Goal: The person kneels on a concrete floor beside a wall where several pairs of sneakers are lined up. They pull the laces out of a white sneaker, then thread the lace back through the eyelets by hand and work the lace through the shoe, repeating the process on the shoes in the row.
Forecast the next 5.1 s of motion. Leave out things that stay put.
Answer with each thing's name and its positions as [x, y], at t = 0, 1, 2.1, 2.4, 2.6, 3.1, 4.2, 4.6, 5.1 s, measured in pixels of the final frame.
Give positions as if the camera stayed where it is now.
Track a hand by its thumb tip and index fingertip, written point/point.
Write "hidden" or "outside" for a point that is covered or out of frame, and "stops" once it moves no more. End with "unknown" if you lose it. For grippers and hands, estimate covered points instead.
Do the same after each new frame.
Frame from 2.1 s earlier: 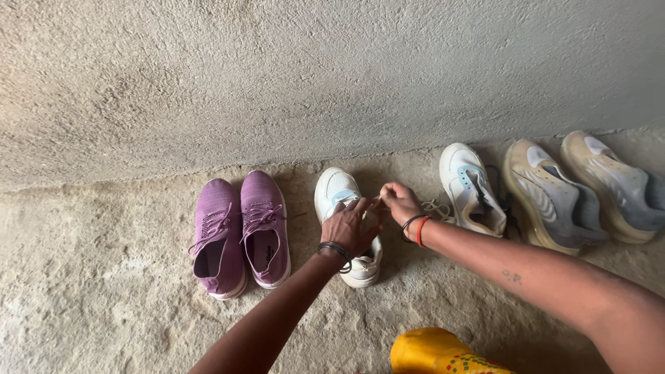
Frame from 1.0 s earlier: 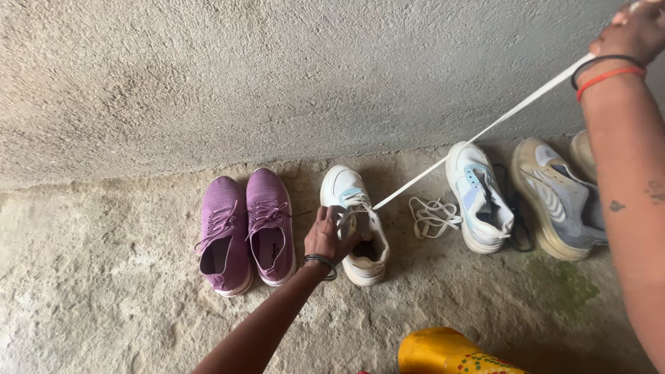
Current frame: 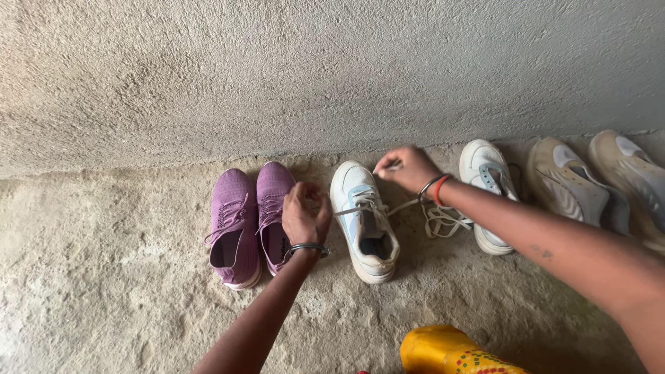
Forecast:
white shoelace: [390, 210] [380, 187] [362, 209] [362, 210] [359, 210] [358, 209] [340, 208] [340, 210] [366, 208]
left hand: [320, 195]/[316, 195] [356, 202]/[345, 196] [361, 223]/[352, 218] [355, 215]/[352, 217] [350, 214]/[349, 213] [349, 215]/[347, 213] [285, 180]/[291, 180] [280, 166]/[283, 169] [314, 167]/[307, 167]
right hand: [380, 173]/[379, 171] [397, 150]/[391, 148] [368, 214]/[366, 211] [365, 213]/[364, 211] [363, 214]/[363, 212] [358, 213]/[360, 206] [359, 215]/[361, 206] [359, 206]/[361, 201] [386, 155]/[375, 150]

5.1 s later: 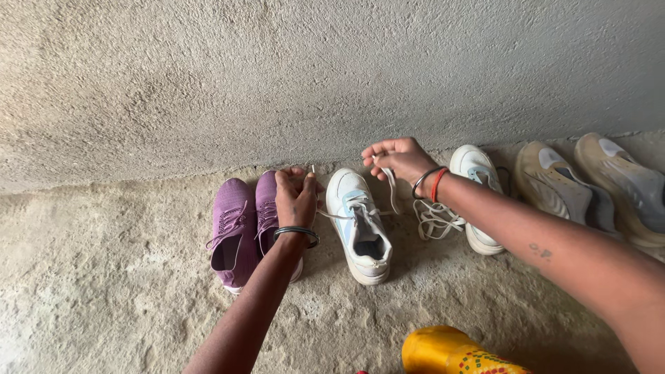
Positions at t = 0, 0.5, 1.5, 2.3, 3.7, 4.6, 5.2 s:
white shoelace: [359, 211] [374, 182] [367, 199] [367, 195] [369, 196] [358, 210] [359, 213]
left hand: [309, 174]/[303, 174] [366, 188]/[363, 169] [355, 179]/[359, 184] [365, 194]/[361, 191] [355, 182]/[358, 179] [333, 225]/[334, 220] [354, 219]/[345, 218]
right hand: [377, 161]/[366, 157] [349, 108]/[333, 101] [366, 184]/[361, 181] [373, 192]/[373, 189] [375, 171]/[373, 174] [380, 222]/[376, 209] [375, 213]/[376, 212]

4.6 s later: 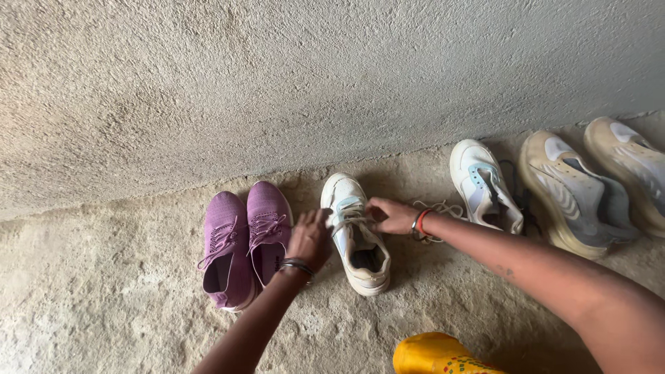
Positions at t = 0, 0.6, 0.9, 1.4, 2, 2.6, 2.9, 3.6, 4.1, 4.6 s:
left hand: [325, 233]/[326, 228] [347, 226]/[338, 225] [342, 228]/[337, 220] [362, 237]/[352, 214] [337, 228]/[338, 232] [321, 207]/[325, 223] [321, 192]/[334, 196] [352, 211]/[353, 217] [355, 214]/[353, 217] [349, 217]/[356, 207]
right hand: [374, 228]/[370, 214] [369, 218]/[370, 217] [382, 213]/[382, 213] [383, 216]/[375, 212] [373, 218]/[374, 219] [366, 209]/[368, 215] [359, 196]/[361, 207] [352, 207]/[348, 201] [365, 218]/[360, 209] [362, 215]/[346, 207]

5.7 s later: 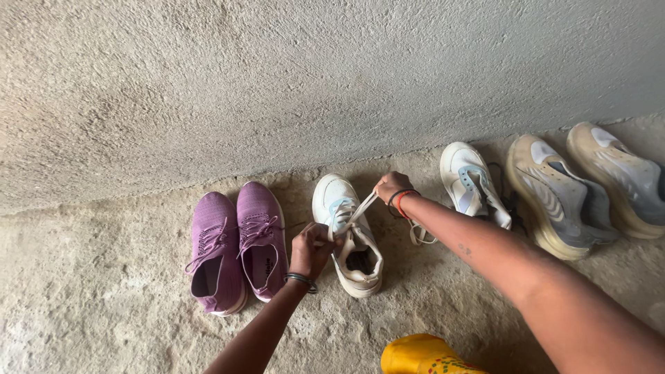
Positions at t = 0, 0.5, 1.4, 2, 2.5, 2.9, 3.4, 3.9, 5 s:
white sneaker with light blue trim: [348, 236] [348, 236] [338, 232] [317, 230] [313, 226] stops
white sneaker with light blue trim: [474, 191] [474, 191] [474, 191] [474, 191] [474, 191] [473, 193] [464, 191] [470, 186] [393, 210]
white shoelace: [350, 220] [346, 215] [320, 217] stops
left hand: [339, 240]/[327, 240] [315, 208]/[300, 200] [338, 257]/[320, 238] [316, 257]/[296, 232] [357, 246]/[344, 215] [408, 231]/[400, 203] [440, 203]/[436, 181] [471, 199]/[455, 172] [378, 209]/[373, 201]
right hand: [379, 186]/[377, 192] [377, 216]/[374, 215] [364, 254]/[370, 226] [340, 254]/[349, 226] [396, 238]/[395, 224] [437, 195]/[435, 186] [459, 182]/[457, 163] [464, 185]/[460, 155] [403, 188]/[388, 168]

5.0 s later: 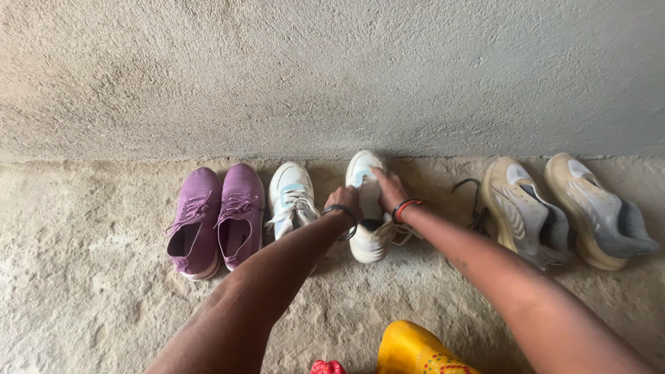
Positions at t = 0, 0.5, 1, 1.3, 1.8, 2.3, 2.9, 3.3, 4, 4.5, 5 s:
white sneaker with light blue trim: [367, 206] [358, 212] [356, 211] [356, 210] [354, 210] [356, 217] stops
white shoelace: [396, 233] [396, 233] [396, 233] [390, 220] [390, 205] [395, 201] [414, 185] [403, 209] [396, 188] [401, 222] [393, 226]
left hand: [354, 205]/[352, 197] [354, 227]/[346, 204] [358, 227]/[368, 201] [359, 235]/[366, 204] [369, 215]/[367, 186] [373, 177]/[371, 180] [346, 188]/[341, 189] [337, 176]/[331, 174] [356, 180]/[354, 180] [355, 185]/[346, 191] [364, 195]/[355, 201]
right hand: [383, 190]/[372, 169] [374, 203]/[372, 180] [404, 212]/[399, 198] [391, 199]/[385, 205] [389, 194]/[389, 192] [401, 168]/[403, 168] [483, 178]/[483, 182] [487, 190]/[493, 183] [415, 184]/[416, 190] [425, 208]/[428, 206] [373, 209]/[374, 207]

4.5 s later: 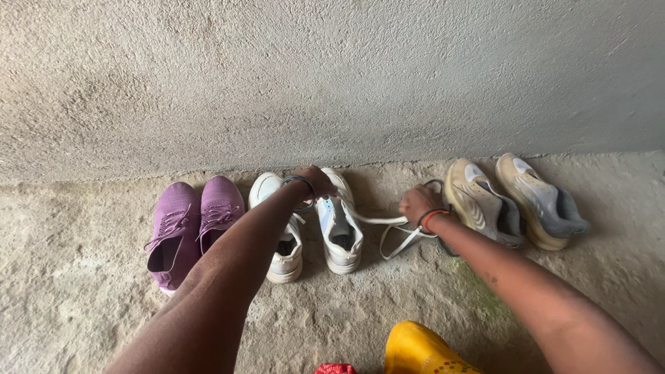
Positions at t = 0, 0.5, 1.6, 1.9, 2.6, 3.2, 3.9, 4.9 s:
white shoelace: [384, 220] [379, 226] [400, 225] [399, 225] [406, 230] [406, 230] stops
left hand: [335, 191]/[326, 198] [344, 200]/[336, 207] [339, 211]/[342, 206] [338, 210]/[342, 205] [342, 201]/[343, 199] [330, 199]/[329, 189] [345, 200]/[343, 198] [343, 197]/[345, 187]
right hand: [402, 208]/[404, 206] [356, 212]/[356, 211] [353, 227]/[355, 227] [348, 226]/[349, 227] [363, 202]/[362, 200] [362, 198]/[361, 195] [362, 201]/[356, 197] [358, 193]/[353, 184]

